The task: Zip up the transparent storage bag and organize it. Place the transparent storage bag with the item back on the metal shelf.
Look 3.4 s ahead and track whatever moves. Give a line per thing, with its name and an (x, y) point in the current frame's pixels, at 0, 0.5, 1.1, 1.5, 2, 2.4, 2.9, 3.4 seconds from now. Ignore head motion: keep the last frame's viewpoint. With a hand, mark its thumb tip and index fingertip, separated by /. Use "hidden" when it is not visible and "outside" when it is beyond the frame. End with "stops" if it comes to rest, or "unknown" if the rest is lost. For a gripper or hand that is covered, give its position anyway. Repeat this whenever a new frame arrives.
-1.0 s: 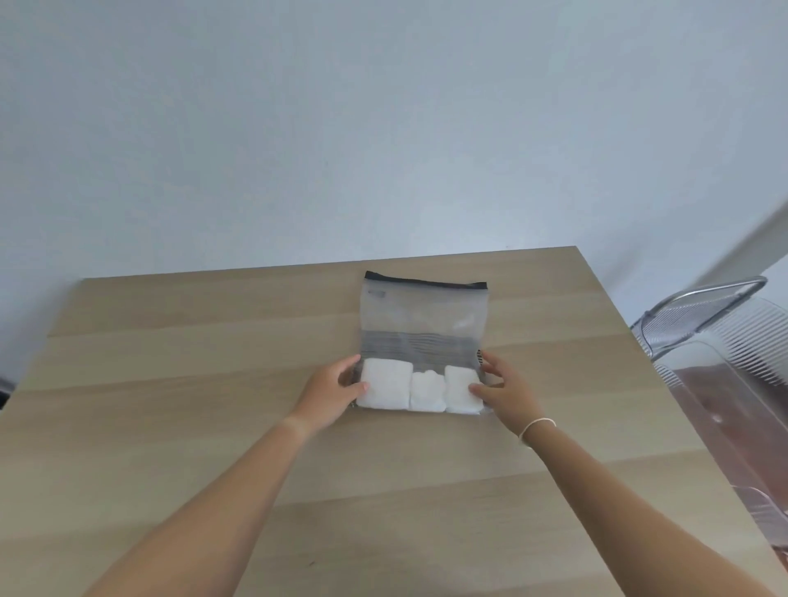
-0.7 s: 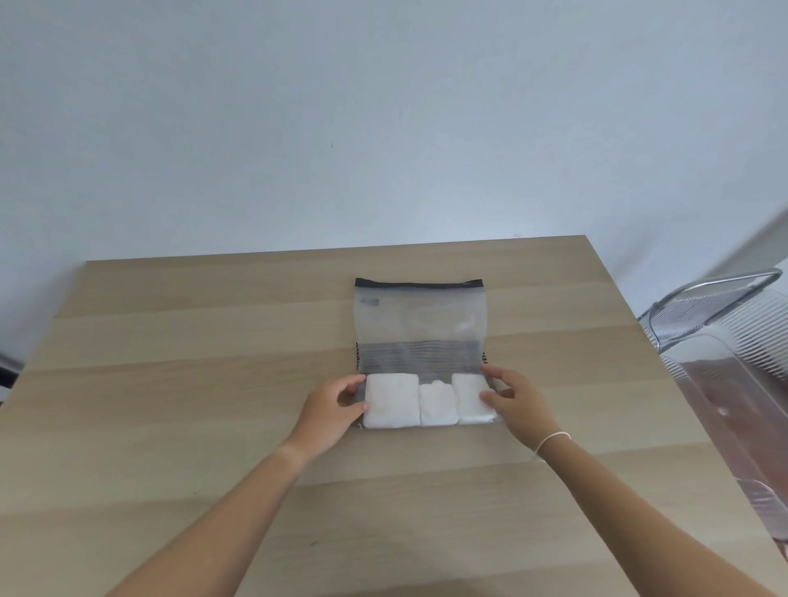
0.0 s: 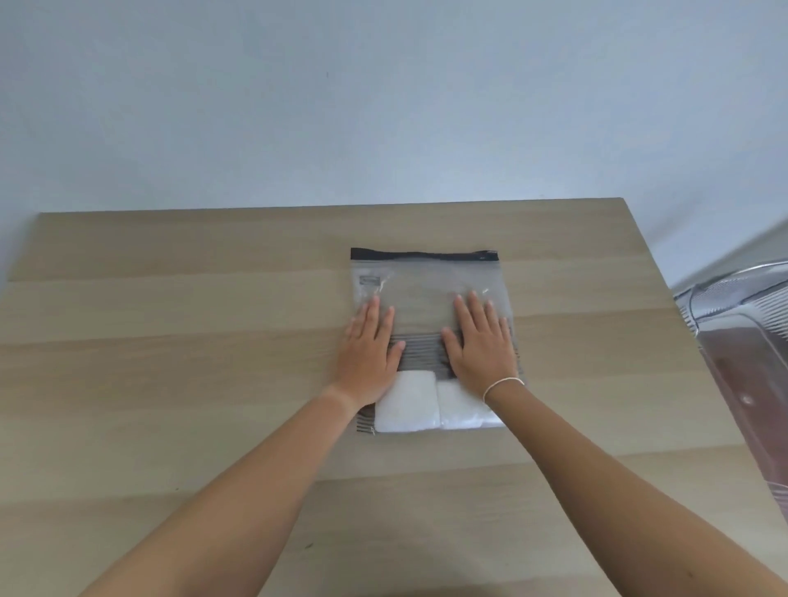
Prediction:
transparent zip bag containing white packets: (431, 338) (431, 337) (432, 338) (435, 339) (475, 375) (670, 359) outside outside
left hand: (400, 337)/(388, 300) (402, 334)/(393, 298) (412, 317)/(403, 280) (380, 315)/(369, 283) (407, 354)/(405, 331) (595, 334)/(585, 300) (770, 349)/(749, 318) (753, 370)/(719, 341)
right hand: (446, 328)/(460, 294) (457, 326)/(474, 288) (441, 311)/(452, 278) (486, 337)/(511, 304) (555, 401)/(557, 370) (765, 397)/(765, 360) outside outside

